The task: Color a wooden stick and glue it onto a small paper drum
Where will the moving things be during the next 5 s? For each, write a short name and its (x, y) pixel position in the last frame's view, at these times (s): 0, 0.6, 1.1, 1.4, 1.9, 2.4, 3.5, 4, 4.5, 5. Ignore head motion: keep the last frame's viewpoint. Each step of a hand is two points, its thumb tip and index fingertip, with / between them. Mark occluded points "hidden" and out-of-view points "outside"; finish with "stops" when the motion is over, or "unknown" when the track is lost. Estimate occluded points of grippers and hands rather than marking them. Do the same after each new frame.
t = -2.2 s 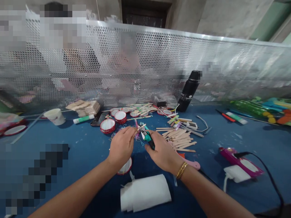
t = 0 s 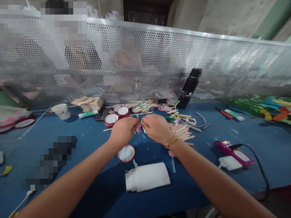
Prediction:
long thin wooden stick: (114, 128) (107, 133) (103, 137) (100, 140) (100, 140) (100, 140) (100, 140) hidden hidden hidden
short cut piece of wooden stick: (140, 122) (140, 130) (137, 138) (132, 143) (140, 122) (139, 122) (135, 122) (130, 123) stops
pink hot glue gun: (172, 153) (172, 153) (172, 153) (172, 153) (172, 153) (172, 153) (176, 117) (153, 127) (151, 132) (151, 132)
left hand: (136, 123)/(140, 125) (130, 136)/(133, 138) (123, 138)/(121, 140) (122, 143)/(123, 143) (137, 125)/(137, 120) (140, 120)/(137, 121) (133, 127)/(131, 118) (129, 126)/(127, 117) stops
right hand: (142, 123)/(144, 126) (141, 130)/(142, 136) (138, 139)/(139, 144) (134, 143)/(132, 148) (142, 122)/(139, 128) (143, 118)/(142, 127) (171, 125)/(164, 124) (158, 127)/(147, 135) (155, 133)/(145, 143) (155, 133)/(146, 143)

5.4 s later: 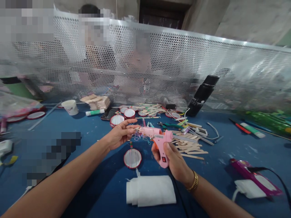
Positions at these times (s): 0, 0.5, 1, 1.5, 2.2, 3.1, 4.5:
short cut piece of wooden stick: (137, 129) (137, 129) (137, 129) (137, 128) (137, 129) (133, 123) (132, 125)
pink hot glue gun: (161, 140) (162, 139) (162, 138) (161, 139) (161, 140) (179, 145) (191, 165)
left hand: (135, 132)/(136, 121) (134, 131)/(136, 121) (134, 131)/(136, 120) (135, 130)/(135, 120) (135, 131)/(135, 120) (132, 124)/(132, 116) (131, 127)/(132, 116)
right hand: (164, 141)/(152, 151) (165, 141)/(153, 151) (165, 140)/(154, 150) (165, 140)/(154, 152) (164, 143)/(154, 154) (178, 155)/(176, 151) (133, 162)/(138, 151)

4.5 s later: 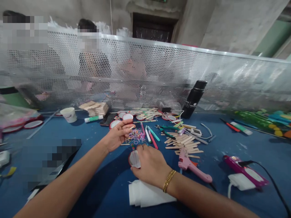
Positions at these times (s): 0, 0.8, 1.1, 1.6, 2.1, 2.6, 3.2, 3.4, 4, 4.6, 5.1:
short cut piece of wooden stick: (132, 129) (140, 129) (139, 130) (140, 131) (140, 131) hidden hidden hidden hidden hidden hidden
small red-rimmed paper drum with rubber bands: (135, 159) (147, 147) (146, 148) (146, 148) (146, 149) (147, 147) (147, 148) (146, 149) (146, 150) (148, 147) (149, 148)
left hand: (132, 131)/(132, 121) (137, 131)/(138, 124) (138, 132)/(138, 125) (139, 132)/(139, 125) (140, 132)/(140, 125) (133, 125)/(140, 125) (140, 130)/(143, 128) (140, 130)/(143, 129) (140, 132)/(143, 131) (136, 126)/(140, 129) (141, 130)/(143, 126)
right hand: (135, 165)/(138, 153) (146, 157)/(152, 143) (145, 158)/(152, 147) (145, 158)/(152, 148) (145, 158)/(151, 149) (146, 156)/(153, 147) (146, 157)/(153, 148) (146, 159)/(153, 149) (145, 159)/(153, 149) (146, 157)/(154, 146) (145, 157)/(154, 146)

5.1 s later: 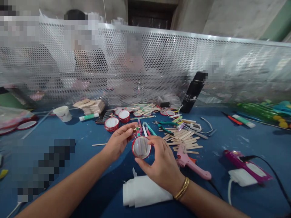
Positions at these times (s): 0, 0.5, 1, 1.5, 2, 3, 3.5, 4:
small red-rimmed paper drum with rubber bands: (141, 147) (141, 149) (141, 148) (141, 149) (142, 147) (146, 141) (141, 137) (142, 139)
left hand: (134, 129)/(137, 124) (135, 129)/(136, 124) (134, 127)/(137, 124) (138, 130)/(135, 132) (132, 126)/(133, 126) (144, 140)/(140, 146) unknown
right hand: (139, 157)/(147, 145) (139, 158)/(147, 146) (139, 157)/(146, 146) (140, 155)/(145, 146) (141, 154)/(145, 144) (144, 147)/(149, 135) (144, 146)/(150, 130) (144, 149)/(147, 130)

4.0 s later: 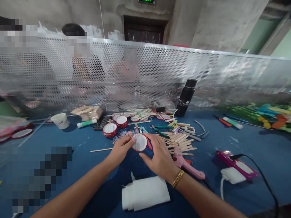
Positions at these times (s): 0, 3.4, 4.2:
small red-rimmed paper drum with rubber bands: (140, 142) (86, 143) (86, 143)
left hand: (138, 139)/(135, 145) (140, 149)/(141, 144) (128, 146)/(129, 146)
right hand: (143, 152)/(145, 134) (83, 131)/(90, 120) (144, 138)/(143, 137)

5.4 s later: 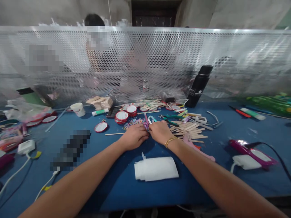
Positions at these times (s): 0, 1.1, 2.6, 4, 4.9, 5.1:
red-rimmed white drum disc: hidden hidden hidden (159, 108) (155, 117) (155, 117)
left hand: (148, 137)/(150, 139) (142, 132)/(145, 132) stops
right hand: (150, 130)/(150, 131) (166, 120)/(169, 120) (158, 111)/(158, 109) (162, 107)/(163, 104) (146, 107)/(147, 104) (150, 107)/(150, 104)

